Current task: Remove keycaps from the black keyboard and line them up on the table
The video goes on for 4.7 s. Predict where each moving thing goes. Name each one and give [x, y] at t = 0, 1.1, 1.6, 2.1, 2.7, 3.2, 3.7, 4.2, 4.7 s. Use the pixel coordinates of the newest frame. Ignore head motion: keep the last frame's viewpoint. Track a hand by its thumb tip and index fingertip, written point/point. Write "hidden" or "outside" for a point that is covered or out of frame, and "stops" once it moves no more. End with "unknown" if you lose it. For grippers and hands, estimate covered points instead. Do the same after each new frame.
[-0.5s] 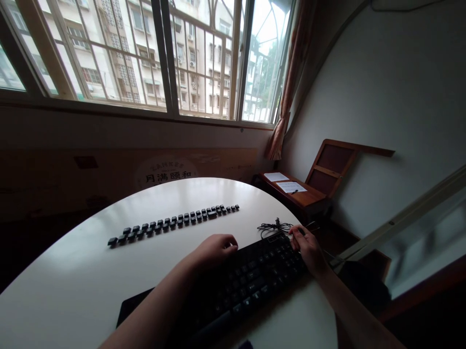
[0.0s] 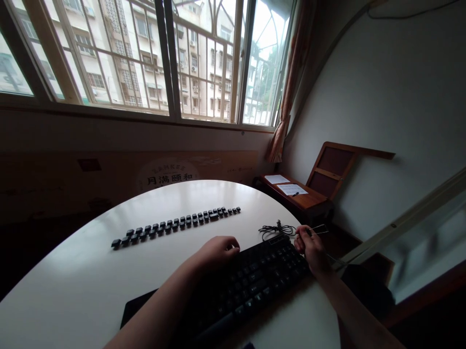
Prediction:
wire keycap puller: [304, 234] [230, 220] [232, 221] [231, 216] [230, 213] [232, 208] [230, 209] [227, 213] hidden
black keycap: hidden hidden [226, 246] hidden hidden hidden hidden [221, 213] [225, 206]
left hand: [239, 250]/[239, 252] [236, 232]/[237, 238] [236, 232]/[233, 227] [233, 234]/[231, 231] [228, 227]/[222, 225] [226, 225]/[220, 224] [224, 219]/[223, 219] [224, 216]/[222, 220] [216, 211]/[222, 219]
right hand: [301, 227]/[298, 233] [231, 230]/[226, 240] [232, 227]/[225, 234] [231, 224]/[223, 229] [227, 220]/[225, 227] [228, 209]/[227, 215] [229, 207]/[220, 210] [222, 220]/[219, 219] [224, 212]/[223, 211]

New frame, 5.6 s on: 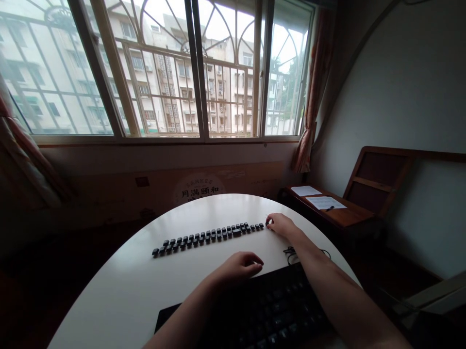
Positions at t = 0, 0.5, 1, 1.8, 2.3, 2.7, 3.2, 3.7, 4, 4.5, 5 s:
wire keycap puller: hidden hidden hidden hidden hidden [288, 198] [332, 254] [333, 252] [328, 252] [327, 255] [326, 258]
right hand: [269, 226]/[267, 224] [268, 226]/[265, 222] [267, 226]/[264, 223] [267, 227]/[265, 223] [266, 209]/[265, 212] [298, 184]/[273, 196] [330, 243]/[324, 250] [326, 244]/[324, 254] [322, 245]/[320, 253] [321, 250]/[320, 260] [322, 252]/[321, 262]

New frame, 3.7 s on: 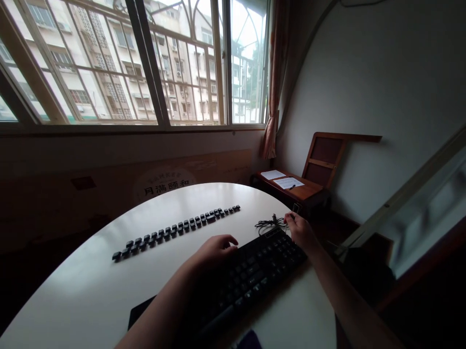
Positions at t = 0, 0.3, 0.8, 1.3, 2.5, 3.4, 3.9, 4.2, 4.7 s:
wire keycap puller: [291, 220] [288, 221] [287, 223] [287, 226] [298, 225] [262, 218] [257, 242] [260, 244] [268, 227]
black keycap: hidden hidden hidden hidden hidden [247, 232] [237, 243] [237, 243] [236, 239]
left hand: [237, 249]/[237, 248] [238, 250]/[238, 248] [238, 250]/[237, 248] [239, 251]/[237, 248] [237, 252]/[238, 253] [239, 243]/[241, 235] [239, 251]/[243, 246] [240, 253]/[243, 249] [237, 247]/[239, 246]
right hand: [286, 214]/[285, 223] [283, 216]/[283, 223] [282, 220]/[282, 228] [284, 222]/[283, 230] [294, 221]/[289, 226] [257, 219]/[256, 227] [249, 239]/[247, 247] [253, 242]/[251, 251] [263, 222]/[261, 231]

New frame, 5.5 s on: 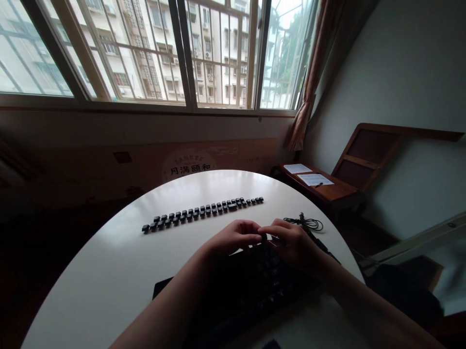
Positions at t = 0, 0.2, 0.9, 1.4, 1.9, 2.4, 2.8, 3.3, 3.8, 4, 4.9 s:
wire keycap puller: [290, 238] [289, 238] hidden hidden hidden hidden hidden [351, 216] [289, 265] [191, 289] [173, 288]
black keycap: [264, 237] [263, 239] [265, 197] [263, 198] [265, 202] stops
left hand: [265, 241]/[264, 239] [265, 242]/[265, 240] [256, 245]/[260, 245] [257, 244]/[260, 243] [258, 244]/[260, 243] [256, 245]/[259, 247] [255, 245]/[258, 246] [261, 243]/[258, 246] [196, 245]/[197, 247] [190, 249]/[186, 255] [184, 236]/[182, 245]
right hand: [269, 243]/[259, 234] [269, 244]/[262, 237] [268, 203]/[267, 200] [266, 204]/[264, 199] [267, 199]/[266, 193] [299, 219]/[297, 217] [303, 203]/[299, 206] [339, 201]/[311, 211] [277, 270]/[259, 284] [179, 310]/[164, 315] [160, 307]/[166, 305]

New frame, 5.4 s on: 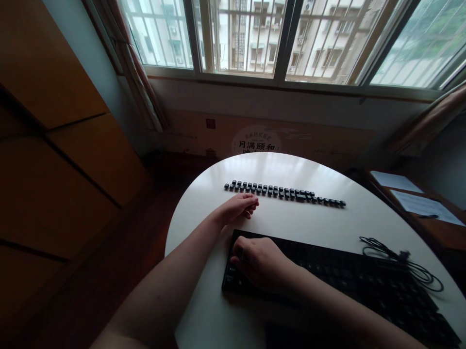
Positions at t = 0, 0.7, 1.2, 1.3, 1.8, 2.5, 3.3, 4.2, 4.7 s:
wire keycap puller: [242, 251] [267, 224] [273, 215] [274, 214] [272, 216] [269, 219] stops
black keycap: hidden [251, 229] [256, 221] [257, 224] [236, 193] [223, 191] stops
left hand: [262, 200]/[256, 206] [264, 207]/[259, 214] [257, 221]/[255, 217] [256, 223]/[255, 219] [236, 197]/[237, 191] [221, 195]/[223, 191] [220, 193]/[221, 182] stops
right hand: [234, 259]/[237, 257] [262, 221]/[260, 226] unknown

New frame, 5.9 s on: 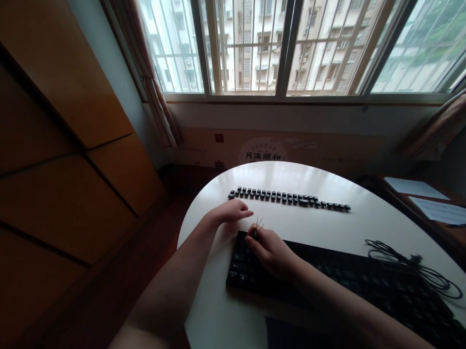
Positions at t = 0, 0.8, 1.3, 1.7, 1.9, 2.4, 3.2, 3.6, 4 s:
wire keycap puller: [254, 233] [263, 228] [273, 215] [272, 214] [272, 213] [274, 212] [272, 215] [271, 217] [271, 219]
black keycap: hidden hidden [253, 213] [255, 211] [255, 210] [243, 193] [240, 199] [237, 202] [236, 201]
left hand: [253, 215]/[242, 220] [253, 212]/[242, 216] [261, 217]/[259, 214] [260, 214]/[258, 210] [261, 212]/[256, 209] [248, 195]/[242, 193] [245, 201]/[241, 198] [241, 205]/[239, 202] [237, 204]/[237, 200]
right hand: [248, 240]/[250, 244] [253, 233]/[254, 238] [266, 212]/[264, 214] unknown

